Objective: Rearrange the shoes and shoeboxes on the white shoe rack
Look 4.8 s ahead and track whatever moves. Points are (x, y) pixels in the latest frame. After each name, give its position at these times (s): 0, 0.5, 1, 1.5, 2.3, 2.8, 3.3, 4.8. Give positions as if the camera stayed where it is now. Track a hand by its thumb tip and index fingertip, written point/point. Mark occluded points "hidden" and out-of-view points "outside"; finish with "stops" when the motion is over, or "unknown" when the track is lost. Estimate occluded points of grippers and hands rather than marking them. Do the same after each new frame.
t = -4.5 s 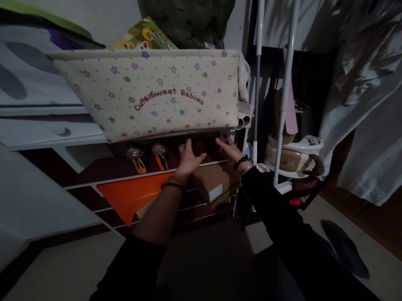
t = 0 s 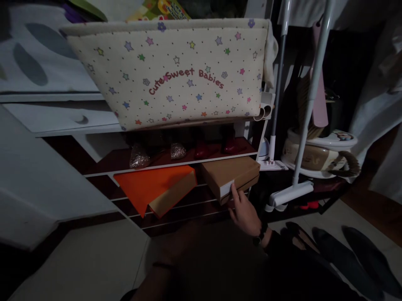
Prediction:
brown cardboard shoebox: (230, 176) (230, 176) (230, 176) (230, 176) (230, 176) (230, 176) (229, 178) (239, 221)
right hand: (232, 207)/(233, 183) (234, 216)/(233, 195) (214, 218)/(223, 227) (255, 179)/(246, 219) (248, 180)/(244, 217) (248, 180)/(256, 193) (232, 195)/(236, 172) unknown

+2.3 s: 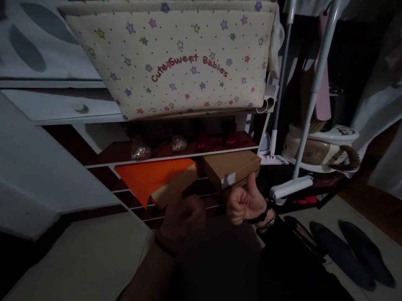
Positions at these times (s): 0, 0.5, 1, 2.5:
brown cardboard shoebox: (231, 168) (231, 168) (230, 170) (240, 208)
left hand: (180, 190)/(183, 223) (192, 187)/(186, 206) (211, 189)/(215, 192) (163, 195)/(173, 189)
right hand: (250, 171)/(246, 206) (250, 171)/(258, 185) (232, 187)/(237, 164) unknown

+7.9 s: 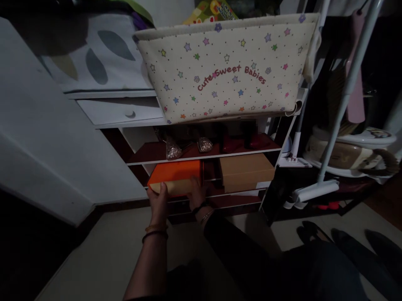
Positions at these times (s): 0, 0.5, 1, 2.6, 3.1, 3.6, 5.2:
glittery gold high heel: (173, 149) (173, 149) (173, 149) (165, 138) (173, 140) stops
glittery gold high heel: (204, 144) (204, 144) (204, 144) (199, 139) stops
dark red high heel: (254, 139) (254, 139) (254, 139) (254, 139) (254, 139) (254, 139) (261, 134)
orange shoebox: (175, 177) (175, 177) (177, 177) (186, 171) stops
left hand: (164, 182)/(158, 182) (164, 182)/(157, 183) (162, 183)/(148, 182) (169, 140)/(163, 131) (180, 146)/(167, 133) (177, 145)/(167, 131) (229, 142)/(224, 140)

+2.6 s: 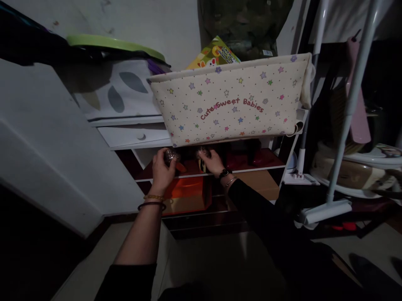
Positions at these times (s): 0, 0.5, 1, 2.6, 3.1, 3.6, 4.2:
glittery gold high heel: (171, 157) (179, 158) stops
dark red high heel: (231, 159) (231, 159) (231, 159) (224, 158) (226, 152) stops
dark red high heel: (255, 156) (255, 156) (255, 156) (264, 152) (262, 145) (253, 152) (252, 151)
left hand: (175, 160)/(169, 151) (185, 164)/(173, 151) (182, 163)/(174, 150) (231, 160)/(227, 157) (233, 154)/(228, 148) (232, 158)/(224, 145) (232, 158)/(221, 145)
right hand: (198, 153)/(200, 149) (196, 164)/(201, 153) (197, 168)/(202, 151) (259, 156)/(257, 145) (258, 142)/(256, 139) (247, 158)/(251, 146) (247, 158)/(252, 146)

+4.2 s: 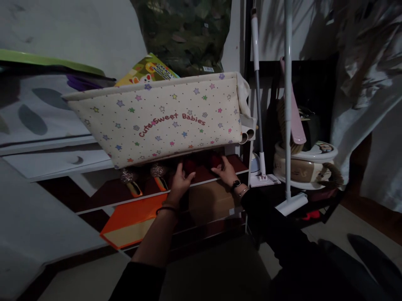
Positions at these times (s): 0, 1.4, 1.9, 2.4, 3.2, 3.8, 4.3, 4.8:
left hand: (196, 171)/(186, 158) (131, 188)/(122, 186) (140, 182)/(133, 170) (144, 181)/(135, 168) (148, 208)/(145, 206) (199, 218)/(199, 213) (202, 216)/(195, 196) (184, 258)/(168, 206)
right hand: (212, 169)/(217, 156) (205, 174)/(205, 172) (153, 179)/(162, 169) (153, 179)/(163, 168) (207, 188)/(207, 178) (212, 212)/(211, 209) (207, 213)/(207, 192) (219, 238)/(221, 188)

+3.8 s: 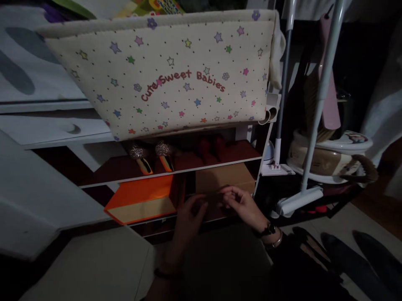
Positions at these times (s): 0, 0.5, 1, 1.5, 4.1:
brown cardboard shoebox: (223, 182) (223, 182) (223, 182) (223, 182) (226, 202)
left hand: (207, 203)/(206, 198) (211, 201)/(202, 179) (192, 247)/(174, 188) (192, 254)/(172, 190) (205, 213)/(217, 206)
right hand: (222, 198)/(220, 194) (217, 199)/(216, 177) (233, 228)/(234, 172) (238, 229)/(237, 171) (234, 236)/(222, 228)

